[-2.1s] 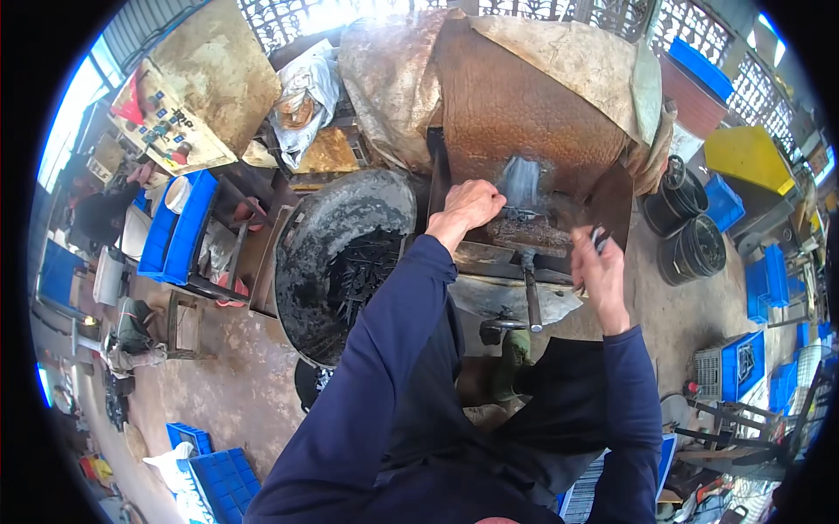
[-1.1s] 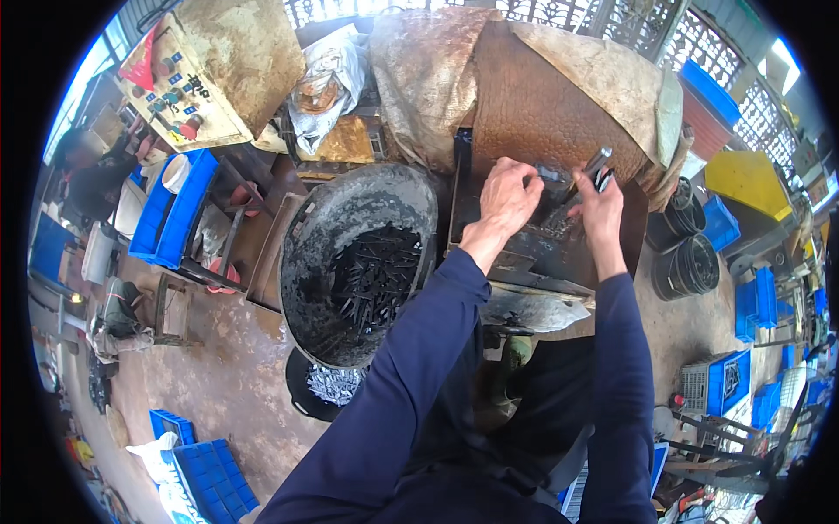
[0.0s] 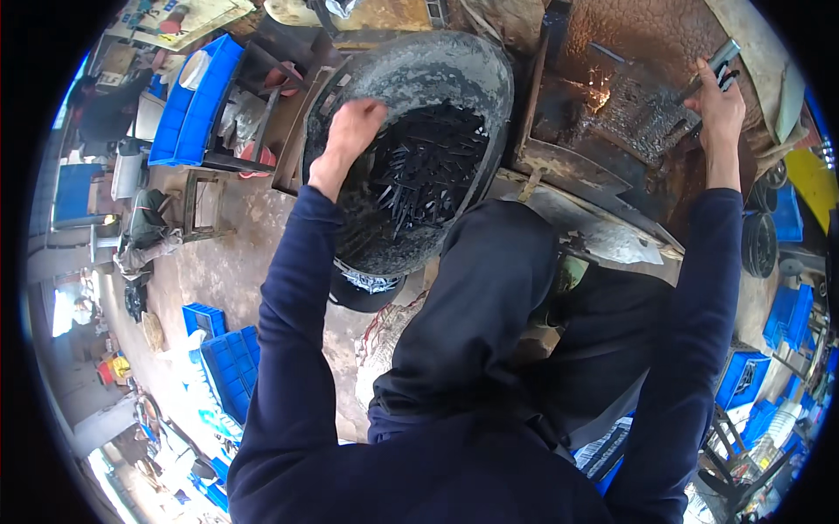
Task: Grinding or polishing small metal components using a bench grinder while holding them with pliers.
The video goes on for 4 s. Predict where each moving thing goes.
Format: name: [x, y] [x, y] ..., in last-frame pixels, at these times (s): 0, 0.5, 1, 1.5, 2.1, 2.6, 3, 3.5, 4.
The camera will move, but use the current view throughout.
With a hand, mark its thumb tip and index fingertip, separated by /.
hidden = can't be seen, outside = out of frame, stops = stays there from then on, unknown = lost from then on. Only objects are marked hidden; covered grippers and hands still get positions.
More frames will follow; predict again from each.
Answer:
dark steel plier half: hidden hidden hidden hidden [376, 124] [588, 34] [719, 59] [684, 81] [677, 93]
dark steel plier half: hidden hidden hidden hidden [373, 133] [555, 35] [692, 43] [663, 71] [668, 95]
left hand: [388, 106]/[385, 105] [387, 151]/[379, 145] [365, 127]/[365, 125] [386, 157]/[377, 148] [373, 139]/[383, 132] [553, 62]/[567, 45] [694, 58]/[700, 67] [674, 87]/[671, 91] [673, 102]/[668, 102]

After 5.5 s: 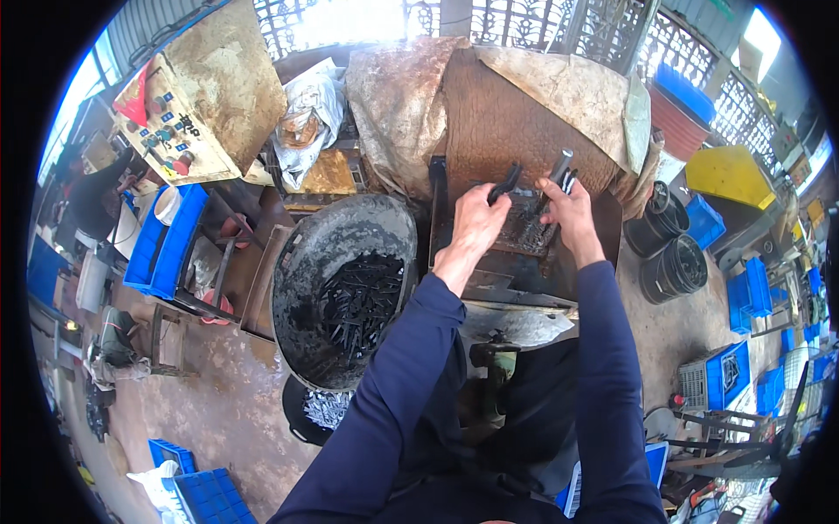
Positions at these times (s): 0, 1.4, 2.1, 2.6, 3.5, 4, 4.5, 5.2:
steel clamp lever handle: [558, 169] [533, 324] [533, 324] [533, 324] [533, 324] [551, 301] [563, 172] [555, 148]
bunch of ground plier halves: [569, 181] [588, 232] [593, 230] [592, 232] [550, 309] [553, 300] [571, 188] [560, 167]
dark steel plier half: [522, 193] [556, 217] [563, 235] [564, 236] hidden hidden hidden hidden
dark steel plier half: [505, 183] [538, 207] [505, 202] [509, 237] [505, 235] [503, 221] [525, 191] [490, 180]
dark steel plier half: [498, 190] [530, 209] [500, 203] [500, 232] [488, 211] [488, 194] [506, 191] [512, 196]
left hand: [505, 196]/[502, 192] [540, 224]/[538, 226] [499, 219]/[496, 224] [493, 237]/[498, 231] [479, 221]/[474, 217] [487, 204]/[481, 201] [502, 200]/[496, 200] [508, 208]/[501, 204]
right hand: [543, 182]/[545, 179] [571, 229]/[562, 227] [572, 224]/[568, 223] [573, 227]/[566, 228] [544, 314]/[539, 297] [538, 305]/[537, 286] [546, 186]/[551, 184] [541, 164]/[549, 164]

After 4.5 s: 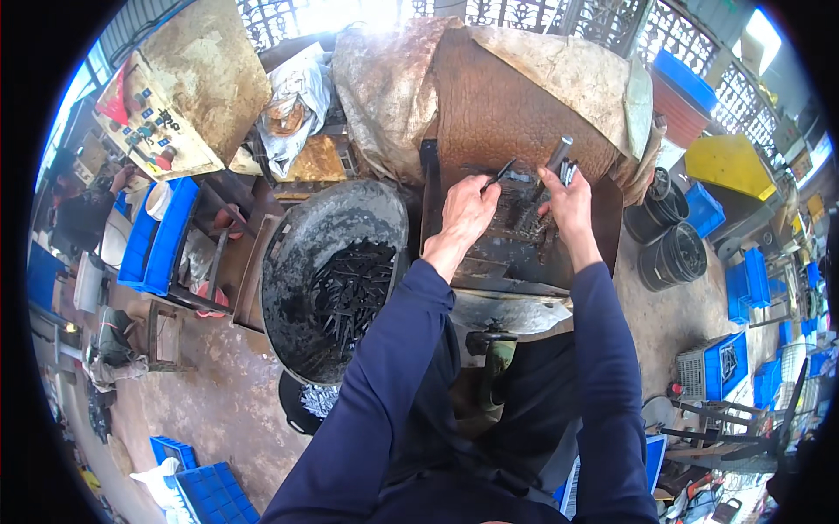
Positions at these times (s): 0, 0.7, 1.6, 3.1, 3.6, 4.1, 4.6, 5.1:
steel clamp lever handle: [558, 156] [550, 131] stops
bunch of ground plier halves: [568, 173] [556, 151] [555, 149] [555, 151] [551, 151] [553, 149] stops
dark steel plier half: [519, 176] [481, 165] stops
dark steel plier half: [498, 176] [506, 181] [617, 465] [575, 452] [616, 242] [524, 161] [525, 175] [525, 173]
left hand: [494, 186]/[488, 185] [501, 193]/[494, 190] [623, 489]/[622, 488] [577, 487]/[575, 481] [599, 258]/[607, 271] [522, 178]/[530, 184] [514, 183]/[521, 190] [516, 183]/[523, 189]
right hand: [541, 171]/[546, 168] [536, 148]/[544, 148] stops

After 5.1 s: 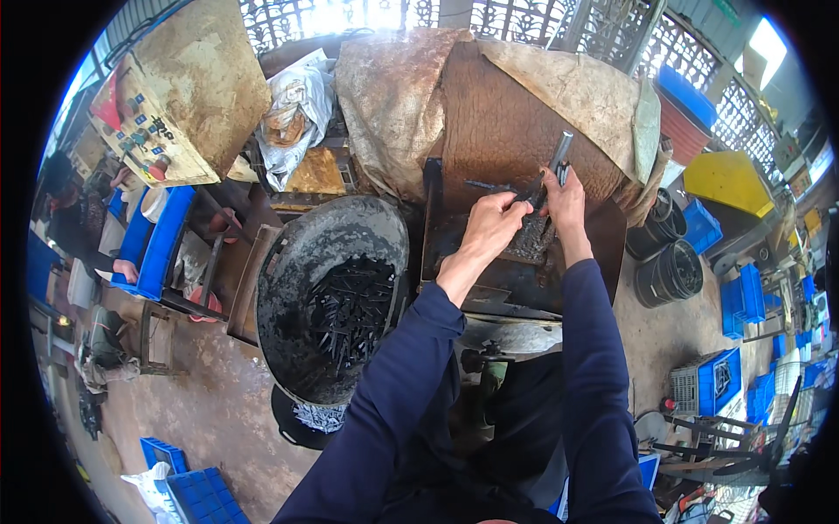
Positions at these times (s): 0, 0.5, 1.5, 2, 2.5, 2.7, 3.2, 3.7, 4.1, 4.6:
steel clamp lever handle: [560, 152] [562, 152] [561, 150] [572, 249] [532, 350] [530, 343] stops
bunch of ground plier halves: [564, 173] [564, 174] [565, 171] [574, 253] [532, 331] [548, 297] [583, 241] [586, 237] [590, 243] [597, 264]
dark steel plier half: [486, 186] [486, 186] [486, 186] [486, 186] [486, 186] [486, 186] [486, 186] [547, 231] [549, 242] [571, 246]
dark steel plier half: [531, 196] [541, 192] [541, 190] [516, 184] [506, 223] [501, 230] [509, 208] [520, 204] [504, 238] [499, 245]
left hand: [521, 207]/[527, 213] [535, 206]/[534, 213] [537, 205]/[533, 211] [513, 201]/[505, 209] [504, 234]/[492, 232] [495, 240]/[487, 239] [514, 230]/[514, 231] [525, 222]/[528, 228] [492, 241]/[498, 238] [497, 244]/[498, 240]
right hand: [543, 167]/[547, 176] [545, 167]/[549, 174] [545, 166]/[546, 169] [544, 258]/[546, 246] [531, 338]/[524, 320] [534, 312]/[529, 302] [567, 233]/[559, 232] [567, 226]/[563, 225] [572, 232]/[563, 236] [604, 230]/[589, 238]

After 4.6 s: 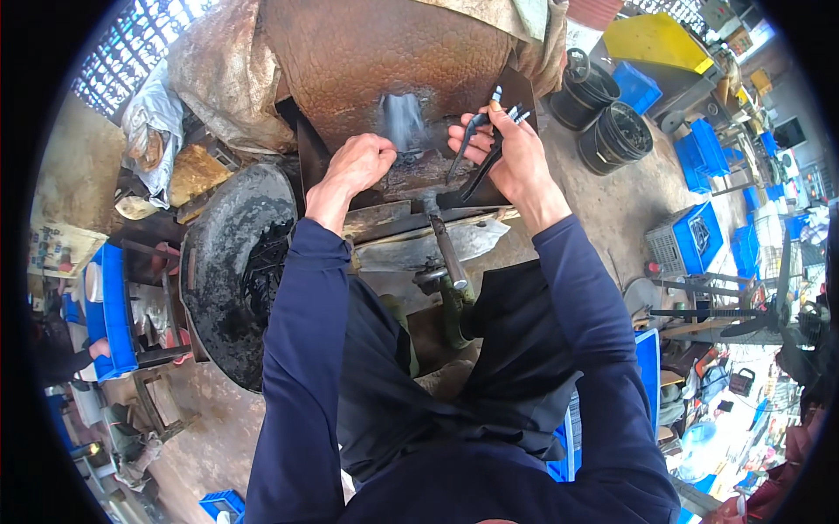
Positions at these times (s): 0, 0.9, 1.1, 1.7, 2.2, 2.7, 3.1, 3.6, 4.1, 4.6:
steel clamp lever handle: [448, 253] [450, 255] [458, 225] [426, 51] [423, 34] [426, 33] [425, 32] [443, 40] [419, 29] [419, 41]
bunch of ground plier halves: [502, 136] [456, 248] [462, 220] [448, 64] [444, 41] [448, 38] [448, 38] [436, 42] stops
dark steel plier half: [404, 156] [399, 150] [402, 135] [395, 101] [357, 102] stops
left hand: [389, 155]/[391, 150] [368, 144]/[362, 146] [372, 135]/[367, 135] [375, 113]/[373, 110] [390, 102]/[392, 103] [240, 225]/[242, 224] [265, 300]/[258, 299] [265, 295]/[261, 296] [262, 301]/[265, 300] [270, 319]/[265, 305]
right hand: [497, 96]/[483, 111] [457, 259]/[440, 241] [448, 236]/[440, 214] [414, 70]/[424, 74] [413, 47]/[425, 56] [418, 45]/[422, 48] [415, 46]/[420, 44] [420, 43]/[427, 47] [405, 54]/[426, 48] [405, 39]/[417, 41]

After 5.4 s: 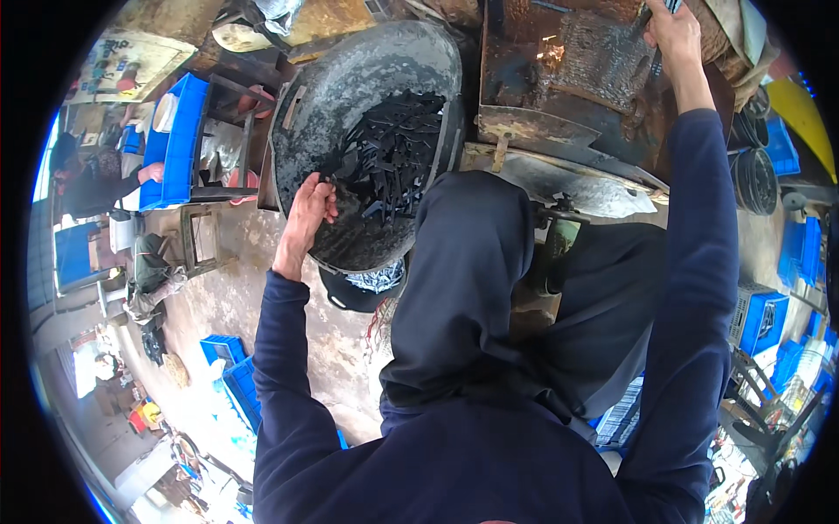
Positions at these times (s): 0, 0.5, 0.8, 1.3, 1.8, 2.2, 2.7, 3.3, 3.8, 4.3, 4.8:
steel clamp lever handle: [652, 10] [653, 17] outside outside outside outside outside outside outside outside [633, 188]
bunch of ground plier halves: [673, 8] [665, 12] hidden hidden hidden [656, 5] [664, 11] [664, 13] [660, 11] [666, 21] [635, 186]
pair of dark plier halves: [336, 183] [393, 115] [458, 21] outside outside [610, 1] outside outside outside outside outside
left hand: [331, 185]/[334, 189] [380, 143]/[390, 136] [446, 45]/[449, 45] outside/[659, 5] [597, 3]/[600, 3] [617, 15]/[614, 15] [611, 12]/[612, 21] [603, 6]/[600, 26] outside/[592, 7] outside [599, 3]/[597, 8]
right hand: outside outside/[641, 7] outside outside outside outside outside/[640, 3] outside outside [639, 5]/[639, 7] [617, 193]/[621, 170]

